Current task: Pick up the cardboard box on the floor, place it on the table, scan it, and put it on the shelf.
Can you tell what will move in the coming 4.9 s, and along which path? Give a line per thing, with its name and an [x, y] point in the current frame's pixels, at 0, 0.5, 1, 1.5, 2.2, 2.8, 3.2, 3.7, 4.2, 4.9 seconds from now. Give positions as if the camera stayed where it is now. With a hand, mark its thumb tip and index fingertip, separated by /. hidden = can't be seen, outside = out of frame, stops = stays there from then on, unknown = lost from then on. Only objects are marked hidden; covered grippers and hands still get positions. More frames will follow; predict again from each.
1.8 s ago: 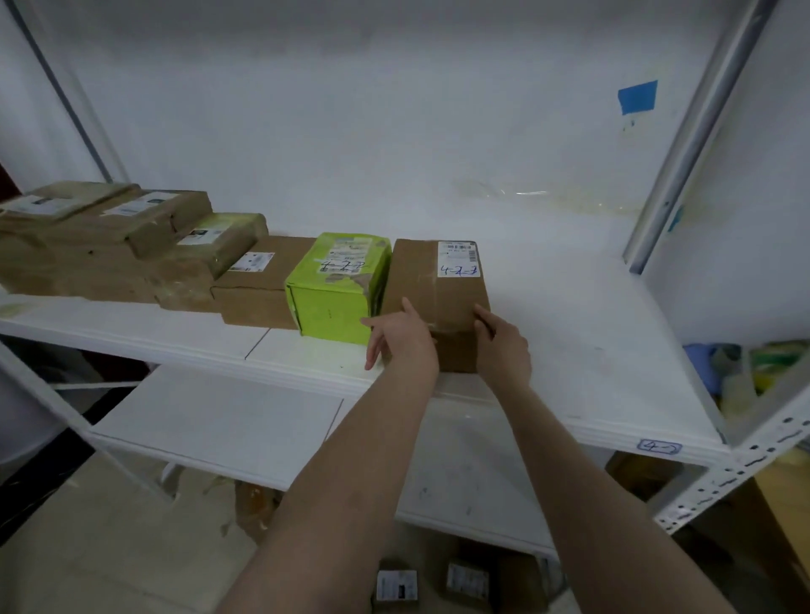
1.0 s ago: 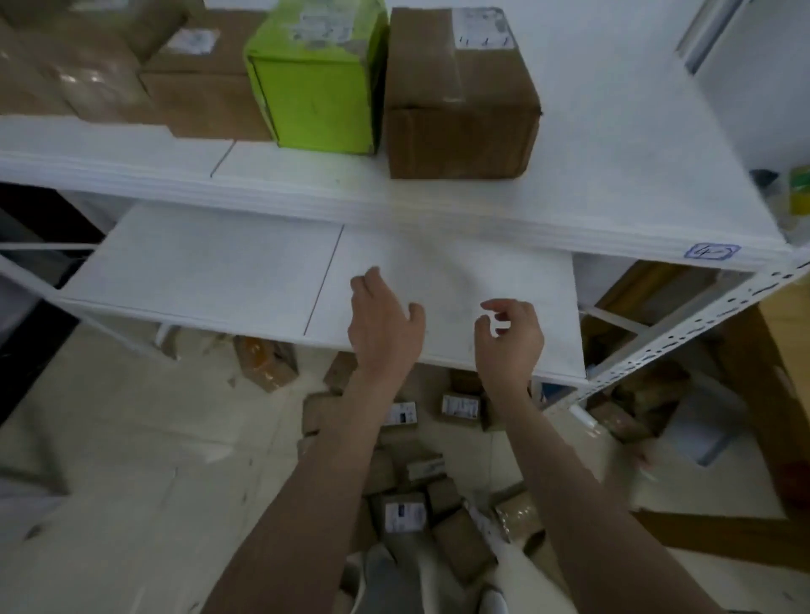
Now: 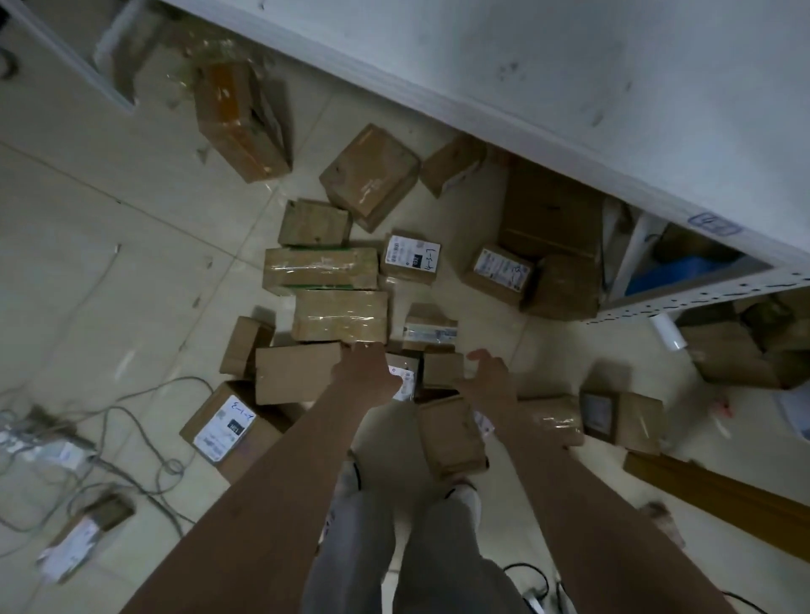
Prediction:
small box with blue and white label: [442, 371] [427, 362] [527, 336] hidden hidden hidden hidden hidden hidden hidden
left hand: [392, 375]/[376, 353] [390, 367]/[372, 352] [444, 337]/[441, 351] unknown
right hand: [458, 380]/[470, 362] [415, 369]/[457, 353] [508, 365]/[533, 365] unknown

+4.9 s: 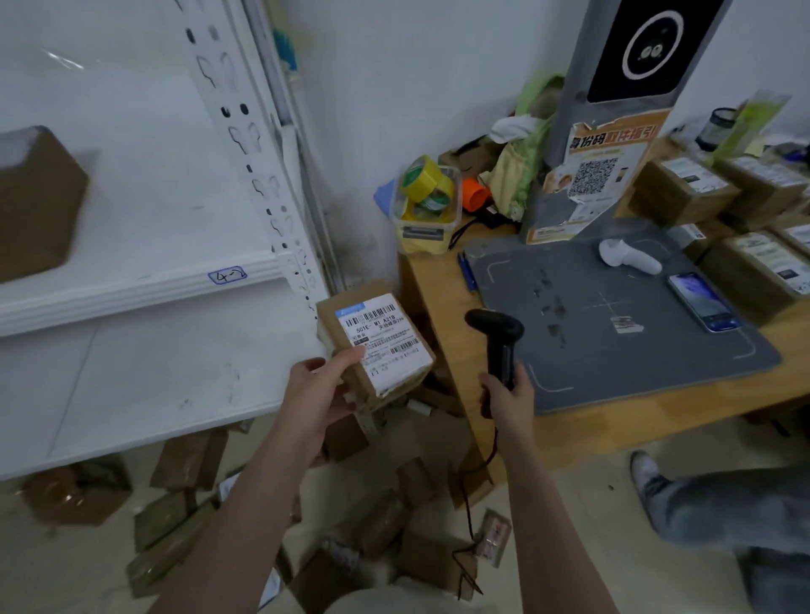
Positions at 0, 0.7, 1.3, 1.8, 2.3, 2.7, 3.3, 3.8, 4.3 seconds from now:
small box with blue and white label: [377, 344] [267, 362] [257, 371] [254, 380] [299, 387] [393, 364] [442, 330] [397, 322] [119, 281]
black barcode scanner: [497, 348] [325, 372] [316, 398] [324, 402] [451, 382] [532, 361] [549, 369] [553, 381] [553, 381]
left hand: [367, 347]/[349, 357] [262, 392]/[239, 373] [256, 421]/[216, 378] [256, 428]/[215, 384] [292, 414]/[260, 399] [393, 384]/[370, 370] [439, 343]/[423, 329] [383, 333]/[360, 330] [40, 290]/[88, 299]
right hand: [482, 373]/[494, 355] [310, 419]/[307, 392] [295, 453]/[291, 421] [299, 461]/[297, 438] [428, 416]/[436, 401] [523, 388]/[529, 383] [541, 395]/[570, 391] [500, 325]/[514, 308] [131, 285]/[173, 251]

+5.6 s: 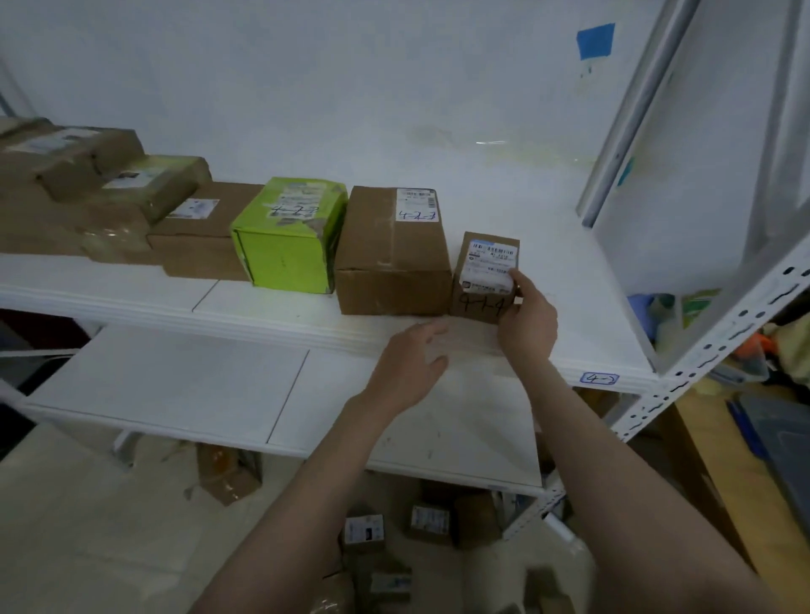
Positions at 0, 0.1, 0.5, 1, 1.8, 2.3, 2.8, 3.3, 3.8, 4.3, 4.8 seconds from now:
long taped box with yellow label: [316, 613] [316, 613] [316, 613] [316, 613] [316, 613] [316, 613] outside outside outside outside outside
left hand: [444, 354]/[445, 323] [433, 359]/[434, 333] [427, 416]/[427, 393] [459, 552]/[456, 543] outside outside outside outside outside outside outside
right hand: [520, 311]/[515, 270] [511, 309]/[510, 263] [514, 372]/[537, 339] [567, 549]/[576, 529] outside/[421, 609] outside outside/[349, 613] outside/[350, 602] [366, 592]/[371, 582] outside outside

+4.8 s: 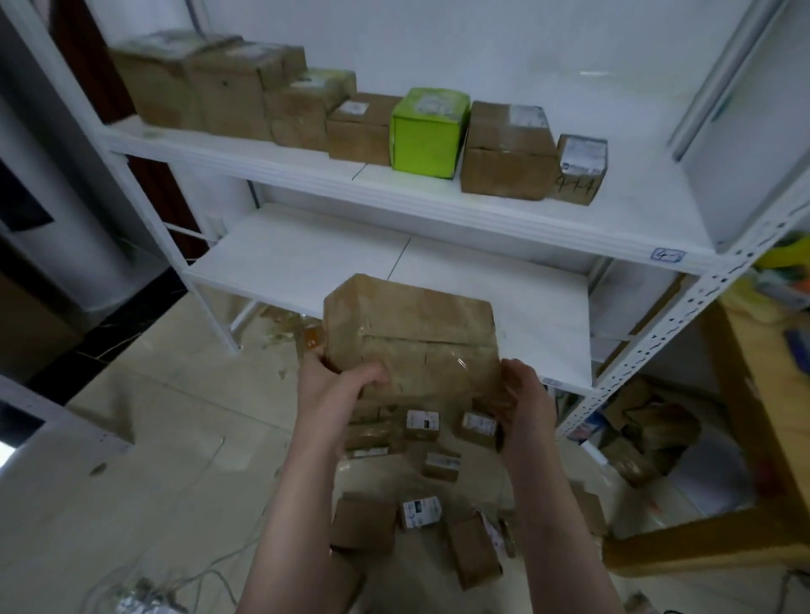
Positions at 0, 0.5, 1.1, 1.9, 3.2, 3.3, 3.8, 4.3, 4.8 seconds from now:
long taped box with yellow label: [411, 342] [542, 324] outside outside [800, 363] [789, 356] [794, 332] outside outside
left hand: [392, 373]/[358, 346] [529, 391]/[542, 312] [752, 325]/[701, 311] outside [802, 374]/[768, 375] [788, 374]/[761, 374] [798, 400]/[748, 360] outside/[764, 369] outside/[788, 384]
right hand: [508, 360]/[495, 361] [631, 300]/[571, 325] outside outside outside outside outside outside outside

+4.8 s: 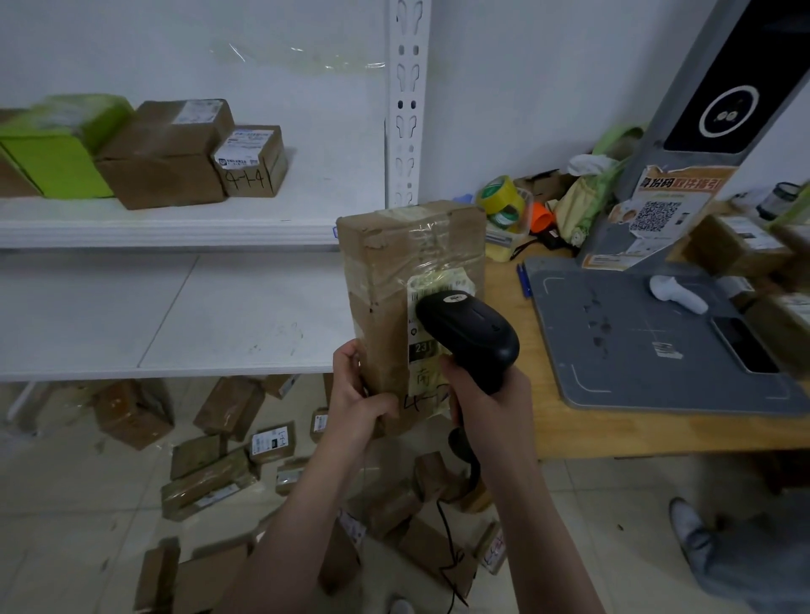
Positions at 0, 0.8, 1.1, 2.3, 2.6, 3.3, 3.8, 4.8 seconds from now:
black barcode scanner: [473, 342] [501, 357] [558, 383] [591, 362] [599, 393] hidden hidden hidden
long taped box with yellow label: [408, 313] [395, 331] [387, 344] [436, 339] [431, 340] [112, 445] outside outside
left hand: [397, 412]/[377, 345] [396, 413]/[365, 360] [396, 400]/[372, 377] [432, 381]/[432, 369] [428, 376]/[421, 370] [106, 507]/[115, 493] outside outside
right hand: [443, 360]/[451, 382] [466, 380]/[473, 380] [532, 401]/[540, 389] [576, 380]/[607, 379] [559, 347]/[617, 341] [193, 450]/[206, 438] outside outside

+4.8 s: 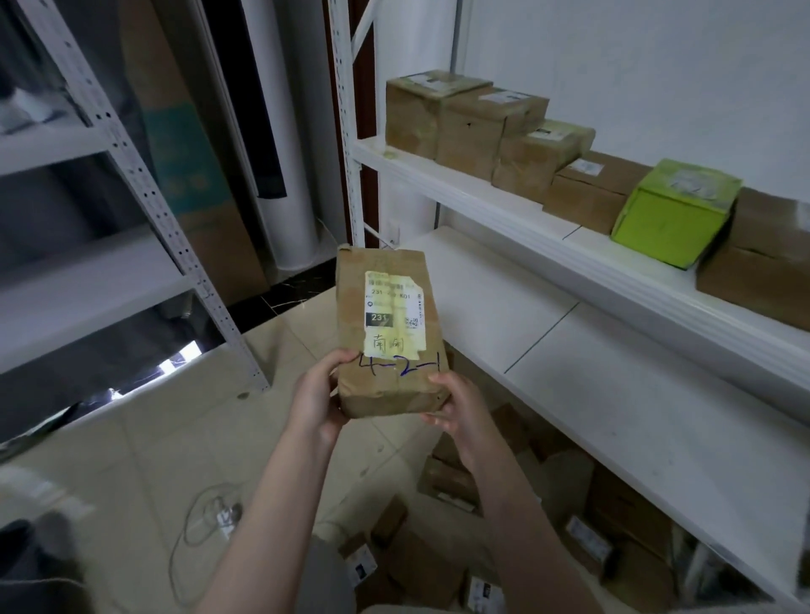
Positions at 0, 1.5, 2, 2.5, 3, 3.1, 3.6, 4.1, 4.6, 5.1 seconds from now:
long taped box with yellow label: [389, 332] [380, 256] [400, 260] [408, 273] [416, 269] [417, 267] [417, 263] [417, 263] hidden hidden
left hand: [358, 354]/[363, 353] [352, 227]/[355, 237] [386, 228]/[386, 241] [389, 252]/[390, 259] [387, 263]/[387, 259] [389, 265]/[389, 259] [402, 318]/[401, 317] [403, 369]/[424, 369] [430, 385]/[454, 392] [420, 396]/[453, 394]
right hand: [424, 377]/[421, 373] [378, 238]/[383, 250] [404, 238]/[406, 249] [398, 256]/[398, 260] [402, 263]/[405, 264] [402, 267]/[404, 272] [407, 343]/[407, 344] [429, 377]/[429, 375] [434, 417]/[433, 413] [432, 415]/[430, 412]

